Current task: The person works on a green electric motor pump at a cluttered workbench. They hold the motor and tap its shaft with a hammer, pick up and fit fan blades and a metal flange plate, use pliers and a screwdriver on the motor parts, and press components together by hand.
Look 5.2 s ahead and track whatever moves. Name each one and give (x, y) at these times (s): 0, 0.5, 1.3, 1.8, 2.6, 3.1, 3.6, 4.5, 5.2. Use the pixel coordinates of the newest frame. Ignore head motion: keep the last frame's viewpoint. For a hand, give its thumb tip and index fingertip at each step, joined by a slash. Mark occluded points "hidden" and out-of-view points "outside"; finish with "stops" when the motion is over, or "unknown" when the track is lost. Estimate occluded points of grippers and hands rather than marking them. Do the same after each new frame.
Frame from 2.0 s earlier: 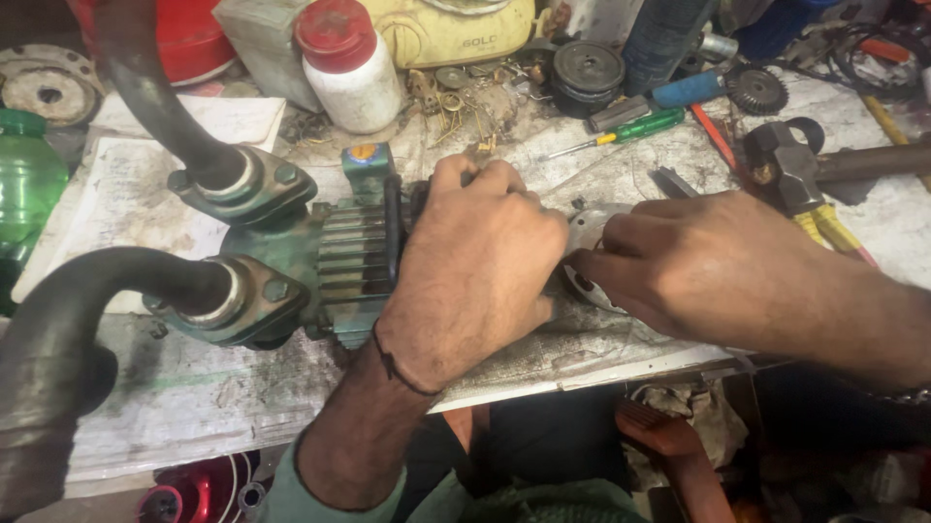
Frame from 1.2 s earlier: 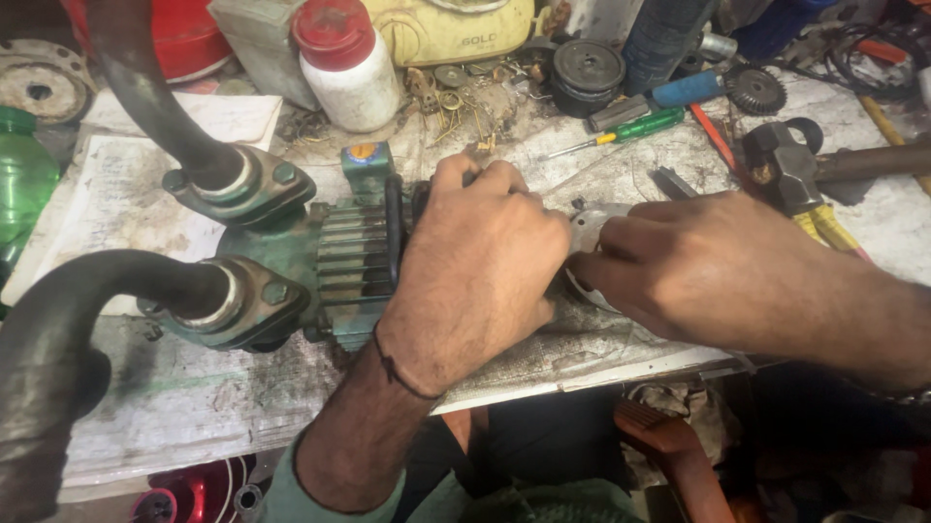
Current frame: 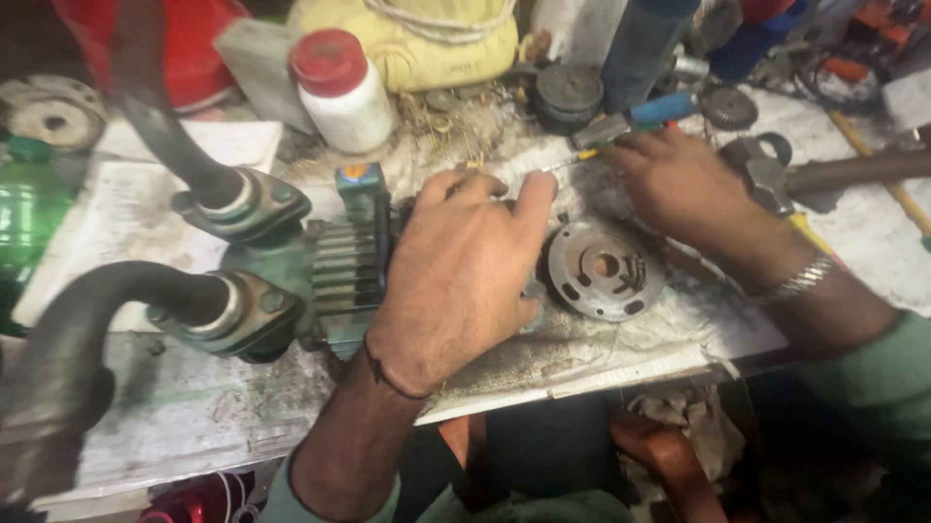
green-handled screwdriver: (596, 150) (608, 145) (605, 270) (611, 279) (609, 263) (611, 260) (709, 209) (633, 253) (601, 265)
small wooden-handled tool: (647, 254) (691, 267) (691, 267) (691, 267) (691, 267) (691, 267) (691, 267) hidden hidden
left hand: (527, 299)/(532, 195) (576, 285)/(547, 156) (571, 307)/(577, 239) (529, 283)/(565, 229) (570, 263)/(582, 204) (600, 271)/(608, 186) (547, 326)/(538, 196) (517, 263)/(537, 176) (519, 273)/(543, 178)
right hand: (634, 186)/(609, 153) (618, 149)/(625, 128) (704, 263)/(689, 213) (704, 281)/(646, 244) (644, 273)/(627, 255) (607, 286)/(602, 242) (683, 230)/(737, 132) (602, 275)/(692, 192) (599, 289)/(653, 234)

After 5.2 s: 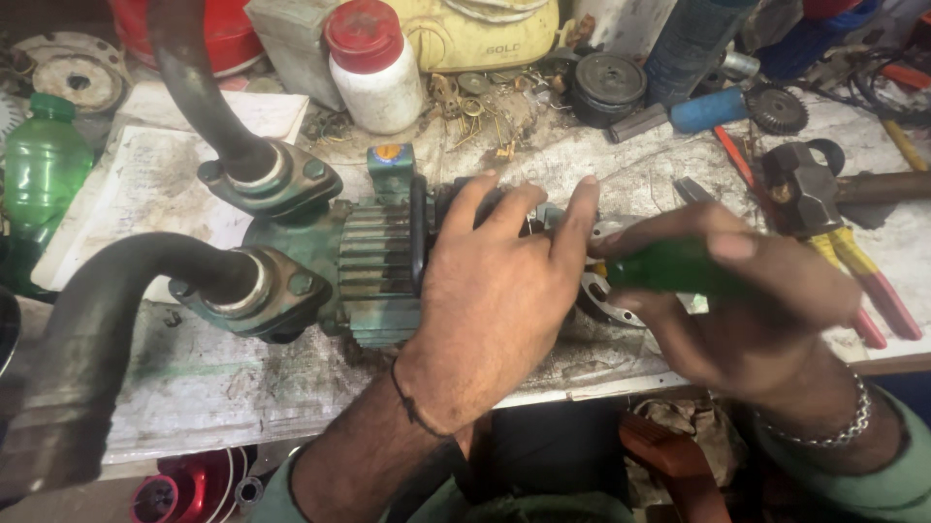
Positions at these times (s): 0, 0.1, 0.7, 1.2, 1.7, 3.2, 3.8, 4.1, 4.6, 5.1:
green-handled screwdriver: (658, 269) (662, 286) (716, 304) (705, 306) (648, 230) (693, 318) (680, 292) (637, 276) (576, 283) (666, 315)
left hand: (550, 270)/(586, 172) (549, 278)/(588, 178) (543, 276)/(589, 177) (557, 257)/(592, 175) (558, 258)/(578, 143) (546, 266)/(548, 237) (552, 269)/(555, 238) (572, 313)/(570, 306) (577, 329)/(565, 350) (552, 322)/(547, 343)
right hand: (638, 293)/(716, 239) (651, 293)/(680, 239) (674, 323)/(678, 277) (667, 321)/(675, 278) (612, 252)/(706, 161) (653, 328)/(756, 298) (658, 313)/(720, 255) (634, 303)/(660, 240) (585, 287)/(562, 239) (674, 316)/(678, 258)

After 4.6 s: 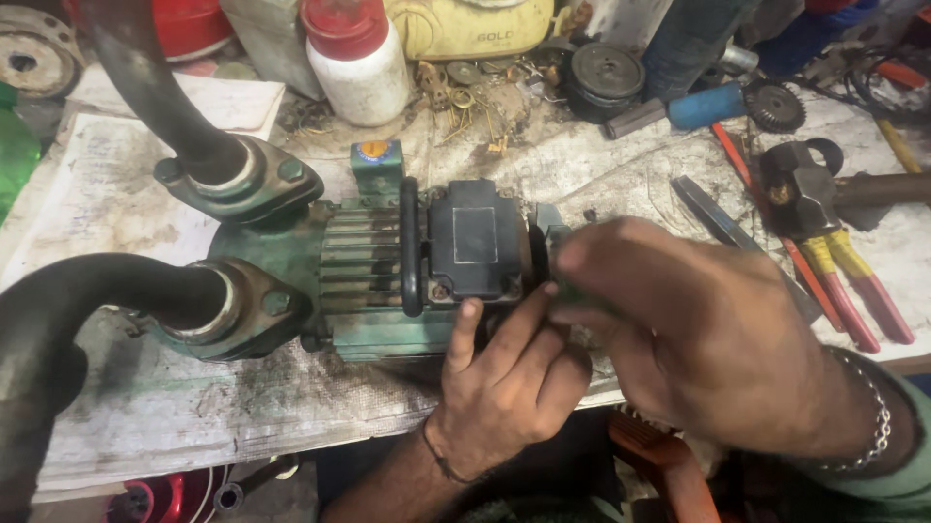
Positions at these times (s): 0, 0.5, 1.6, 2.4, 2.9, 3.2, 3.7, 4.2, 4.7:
green-handled screwdriver: (577, 298) (669, 329) (734, 202) stops
round metal flange plate: (633, 274) (633, 274) (633, 274) (633, 274) (633, 274) (633, 274) (631, 272) (611, 229) (557, 151)
grey-green fan blade: (545, 244) (545, 244) (553, 277) stops
left hand: (573, 338)/(560, 359) (547, 331)/(542, 353) (569, 257)/(496, 147) (548, 249)/(499, 168) (543, 251)/(502, 173) (540, 253)/(499, 175) (540, 257)/(500, 174) (538, 248)/(495, 181) (512, 253)/(486, 184)
right hand: (585, 298)/(563, 249) (678, 329)/(685, 270) (586, 340)/(586, 239) (644, 278)/(579, 253) (639, 264)/(578, 297) (639, 299)/(691, 197) (617, 350)/(655, 217) (589, 291)/(639, 188) (561, 185)/(595, 115)

